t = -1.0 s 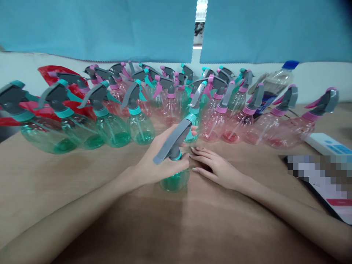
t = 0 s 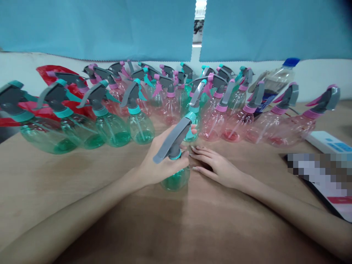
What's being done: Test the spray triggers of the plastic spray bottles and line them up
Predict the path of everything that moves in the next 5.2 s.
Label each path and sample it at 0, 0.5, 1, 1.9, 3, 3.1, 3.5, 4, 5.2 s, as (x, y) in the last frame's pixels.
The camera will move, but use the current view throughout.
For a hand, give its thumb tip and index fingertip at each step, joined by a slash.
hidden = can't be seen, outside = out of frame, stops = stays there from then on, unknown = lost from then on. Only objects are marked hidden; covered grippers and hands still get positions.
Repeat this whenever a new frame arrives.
left hand: (186, 153)/(195, 128) (183, 154)/(193, 134) (181, 154)/(191, 142) (183, 155)/(196, 128) (187, 152)/(196, 126) (187, 152)/(196, 126) (186, 152)/(194, 126) (183, 156)/(196, 140) (190, 153)/(200, 130)

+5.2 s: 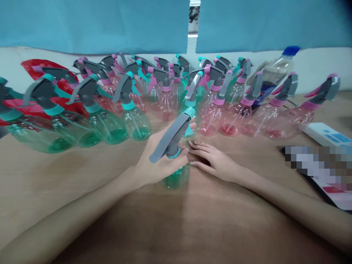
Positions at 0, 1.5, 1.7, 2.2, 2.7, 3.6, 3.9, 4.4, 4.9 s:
left hand: (186, 148)/(196, 124) (181, 150)/(192, 120) (181, 150)/(192, 122) (182, 151)/(193, 123) (180, 151)/(189, 137) (181, 151)/(193, 121) (182, 149)/(193, 122) (183, 151)/(197, 126) (184, 152)/(195, 126)

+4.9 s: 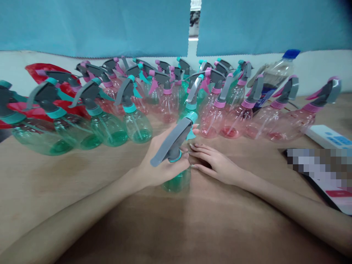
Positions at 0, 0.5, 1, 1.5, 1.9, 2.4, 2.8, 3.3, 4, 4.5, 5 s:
green spray bottle with grey trigger head: (175, 158) (175, 158) (175, 159) (173, 160) (174, 159) (177, 159) (179, 159) (176, 159) (147, 161) (158, 126) (160, 120)
left hand: (186, 155)/(197, 129) (185, 154)/(199, 131) (185, 154)/(199, 131) (183, 156)/(192, 147) (184, 156)/(195, 141) (184, 156)/(197, 129) (187, 156)/(194, 127) (191, 152)/(189, 125) (141, 183)/(129, 145) (130, 173)/(132, 162) (128, 172)/(131, 165)
right hand: (194, 167)/(188, 155) (195, 167)/(188, 155) (194, 168)/(189, 155) (194, 167)/(187, 155) (194, 167)/(187, 155) (194, 167)/(187, 155) (194, 167)/(188, 155) (190, 190)/(183, 158) (144, 189)/(149, 147) (153, 143)/(163, 114) (156, 133)/(165, 102)

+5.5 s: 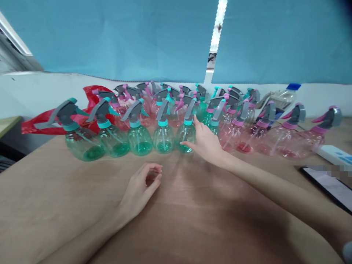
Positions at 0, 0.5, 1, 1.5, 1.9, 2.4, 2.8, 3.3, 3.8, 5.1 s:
green spray bottle with grey trigger head: (213, 126) (213, 126) (211, 127) (212, 129) (220, 144) (218, 168) (209, 170) (207, 166) (209, 163) (208, 162)
left hand: (159, 175)/(161, 171) (162, 174)/(165, 174) (188, 167)/(192, 167) (201, 162)/(205, 163) (221, 146)/(215, 131) (233, 156)/(233, 142) (218, 161)/(223, 147) (211, 158)/(219, 152) (216, 158)/(225, 146) (219, 158)/(226, 143)
right hand: (184, 143)/(193, 114) (220, 145)/(221, 138) (205, 133)/(211, 124) (205, 136)/(213, 130) (214, 155)/(217, 139) (213, 191)/(214, 160) (220, 184)/(212, 164) (221, 175)/(215, 162) (222, 174)/(215, 163) (224, 173)/(215, 163)

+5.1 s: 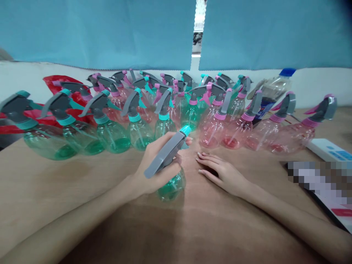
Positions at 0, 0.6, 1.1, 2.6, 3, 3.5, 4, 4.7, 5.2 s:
left hand: (182, 162)/(192, 145) (182, 161)/(191, 145) (183, 159)/(190, 146) (177, 161)/(183, 156) (178, 163)/(189, 145) stops

